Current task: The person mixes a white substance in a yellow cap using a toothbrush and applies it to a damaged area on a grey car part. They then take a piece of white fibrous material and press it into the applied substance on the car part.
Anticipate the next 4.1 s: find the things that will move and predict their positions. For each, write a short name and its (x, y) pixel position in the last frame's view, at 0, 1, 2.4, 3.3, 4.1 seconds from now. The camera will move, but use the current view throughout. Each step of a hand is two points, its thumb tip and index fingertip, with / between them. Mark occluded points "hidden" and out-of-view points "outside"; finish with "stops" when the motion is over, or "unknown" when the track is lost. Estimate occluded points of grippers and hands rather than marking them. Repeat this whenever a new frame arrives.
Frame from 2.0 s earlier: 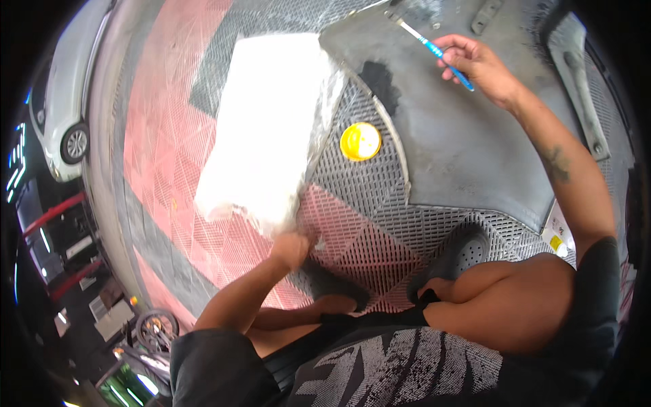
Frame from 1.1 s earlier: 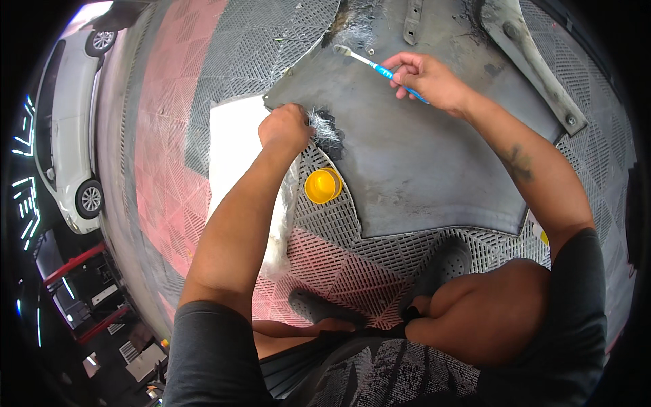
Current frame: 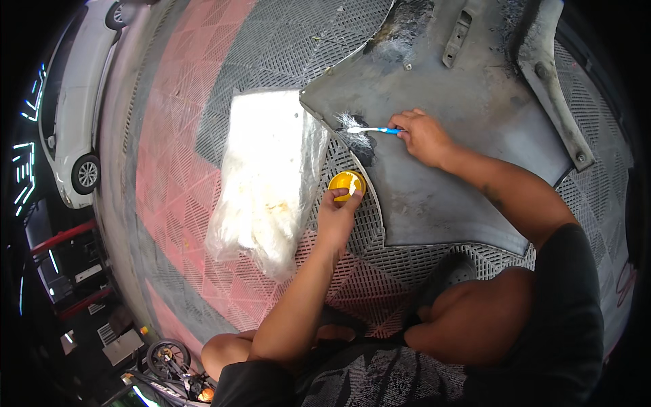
blue and white toothbrush: (379, 129) (348, 150) (380, 126) (396, 134) (385, 119)
yellow cap: (347, 186) (331, 168) (331, 182) (337, 193) (337, 193)
left hand: (357, 191)/(346, 190) (330, 187)/(305, 158) (347, 195)/(310, 185) (365, 217)/(364, 220) (373, 203)/(377, 201)
right hand: (401, 131)/(394, 125) (380, 149)/(366, 144) (401, 135)/(393, 129) (415, 137)/(407, 131) (406, 121)/(397, 114)

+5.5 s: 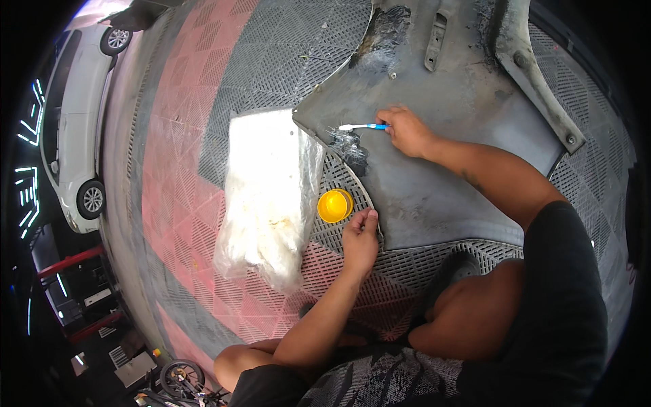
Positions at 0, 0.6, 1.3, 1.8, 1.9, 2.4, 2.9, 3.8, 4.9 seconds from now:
blue and white toothbrush: (370, 126) (365, 122) (367, 146) (374, 127) (378, 124) (378, 149) (379, 152) (382, 147) (306, 210)
left hand: (374, 212)/(376, 211) (373, 213)/(376, 213) (374, 212)/(377, 212) (373, 212)/(376, 213) (372, 212)/(375, 212) (373, 211)/(377, 211) (374, 210)/(377, 211) (375, 211)/(378, 212) (255, 253)/(249, 245)
right hand: (388, 128)/(380, 123) (386, 127)/(377, 122) (387, 147)/(379, 142) (397, 132)/(389, 126) (398, 133)/(390, 126) (398, 154)/(390, 147) (398, 150)/(391, 146) (401, 145)/(394, 140) (317, 229)/(302, 216)

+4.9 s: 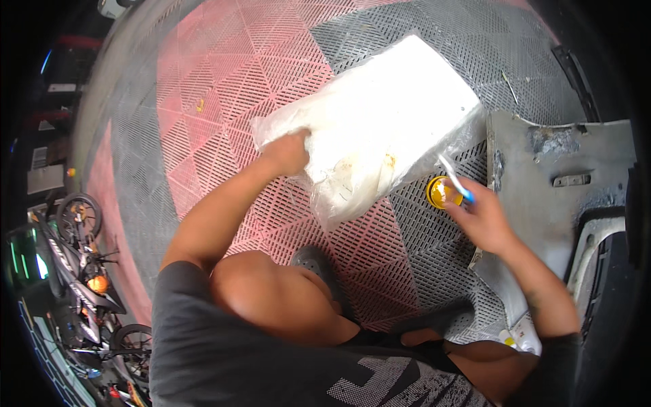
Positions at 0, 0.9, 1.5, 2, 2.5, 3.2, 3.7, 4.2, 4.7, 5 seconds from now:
blue and white toothbrush: (458, 183) (404, 186) (378, 153) (378, 160) (375, 159) (384, 155) (568, 157) (573, 189) (511, 170) (489, 160)
clear plastic bag of white fiberglass: (371, 127) (377, 135) (367, 134) (368, 136) (368, 135) (369, 129) (405, 127) stops
tuft of white fiberglass strands: hidden hidden hidden hidden hidden (286, 143) (538, 152) (568, 174) (497, 173) (479, 171)
wisp of white fiberglass strands: hidden hidden hidden hidden hidden hidden hidden hidden (480, 199) (451, 239)
left hand: (309, 151)/(304, 137) (330, 132)/(329, 125) (291, 78)/(288, 77) (308, 126)/(302, 121) (296, 134)/(290, 135) (281, 146)/(277, 148) (529, 163)/(515, 155) (560, 186)/(551, 181) (484, 202)/(474, 206) (451, 248)/(444, 253)
right hand: (450, 206)/(445, 182) (389, 198)/(398, 192) (362, 169)/(372, 141) (361, 176)/(370, 153) (365, 172)/(373, 150) (370, 171)/(379, 150) (542, 161)/(533, 151) (564, 180)/(558, 179) (497, 176)/(498, 177) (478, 175)/(481, 172)

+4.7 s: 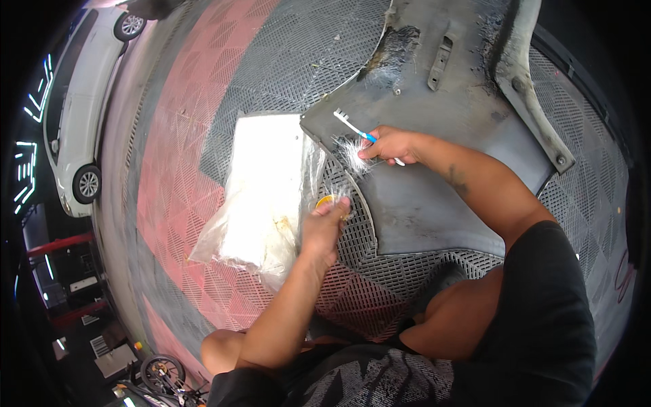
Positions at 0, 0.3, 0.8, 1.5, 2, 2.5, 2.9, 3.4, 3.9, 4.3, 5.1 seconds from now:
blue and white toothbrush: (366, 136) (354, 145) (350, 145) (364, 131) (380, 162) (370, 174) (376, 164) (374, 176) stops
wisp of white fiberglass strands: (342, 197) (351, 244) (356, 258) (351, 248) (379, 238) (381, 241) (383, 241) (336, 208) (342, 160) (350, 161) (354, 163)
left hand: (345, 197)/(344, 206) (355, 250)/(355, 258) (354, 267)/(354, 271) (353, 258)/(354, 260) (380, 247)/(381, 250) (378, 251)/(380, 254) (380, 251)/(382, 253) (340, 215)/(339, 224) (329, 156)/(336, 155) (337, 159)/(343, 150) (332, 165)/(339, 166)
right hand: (356, 157)/(362, 154) (354, 166)/(358, 159) (357, 159)/(363, 155) (367, 144)/(371, 131) (389, 163)/(385, 163) (381, 173)/(378, 172) (386, 169)/(379, 164) (385, 181)/(374, 175) (388, 178)/(374, 175) stops

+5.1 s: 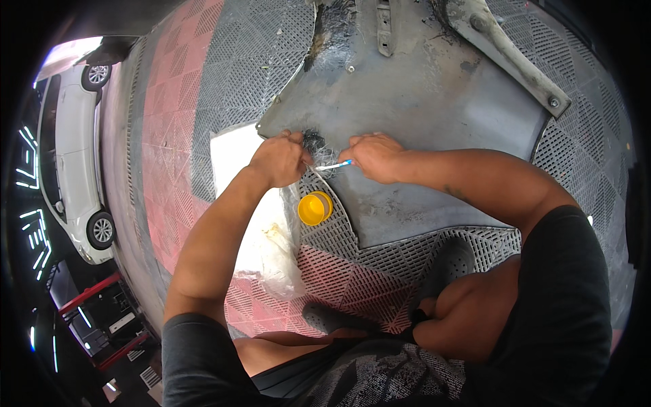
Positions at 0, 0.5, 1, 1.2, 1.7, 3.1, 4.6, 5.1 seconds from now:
blue and white toothbrush: (344, 164) (359, 129) (347, 169) (349, 160) (385, 129) (300, 168) (347, 152) (347, 152)
yellow cap: (314, 209) (314, 209) (314, 209) (314, 209) (314, 209) (283, 187) (306, 199) (313, 208)
left hand: (298, 167)/(308, 165) (299, 173)/(307, 167) (297, 177)/(309, 165) (301, 179)/(311, 166) (313, 177)/(319, 159) (287, 202)/(262, 178) (325, 203)/(290, 197) (331, 215)/(296, 207)
right hand: (355, 163)/(343, 163) (365, 132)/(357, 131) (358, 171)/(353, 168) (362, 161)/(357, 158) (385, 129)/(384, 129) (331, 170)/(320, 164) (365, 153)/(359, 150) (369, 160)/(364, 155)

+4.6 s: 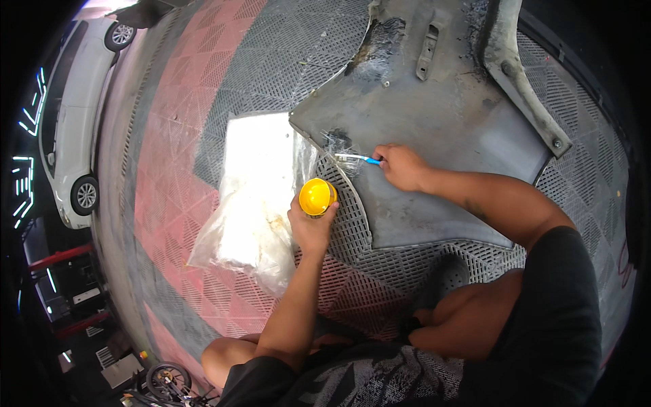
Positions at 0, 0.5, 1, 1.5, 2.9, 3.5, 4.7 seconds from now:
blue and white toothbrush: (366, 159) (367, 159) (362, 160) (365, 165) (365, 174) (359, 147) (353, 147)
left hand: (335, 204)/(301, 193) (335, 219)/(302, 205) (353, 214)/(345, 209) (359, 214)/(355, 208) stops
right hand: (383, 163)/(377, 160) (387, 170)/(382, 164) (376, 175)/(373, 166) (372, 176)/(371, 171) (380, 184)/(376, 175) (369, 166)/(369, 160) (366, 157)/(363, 149)

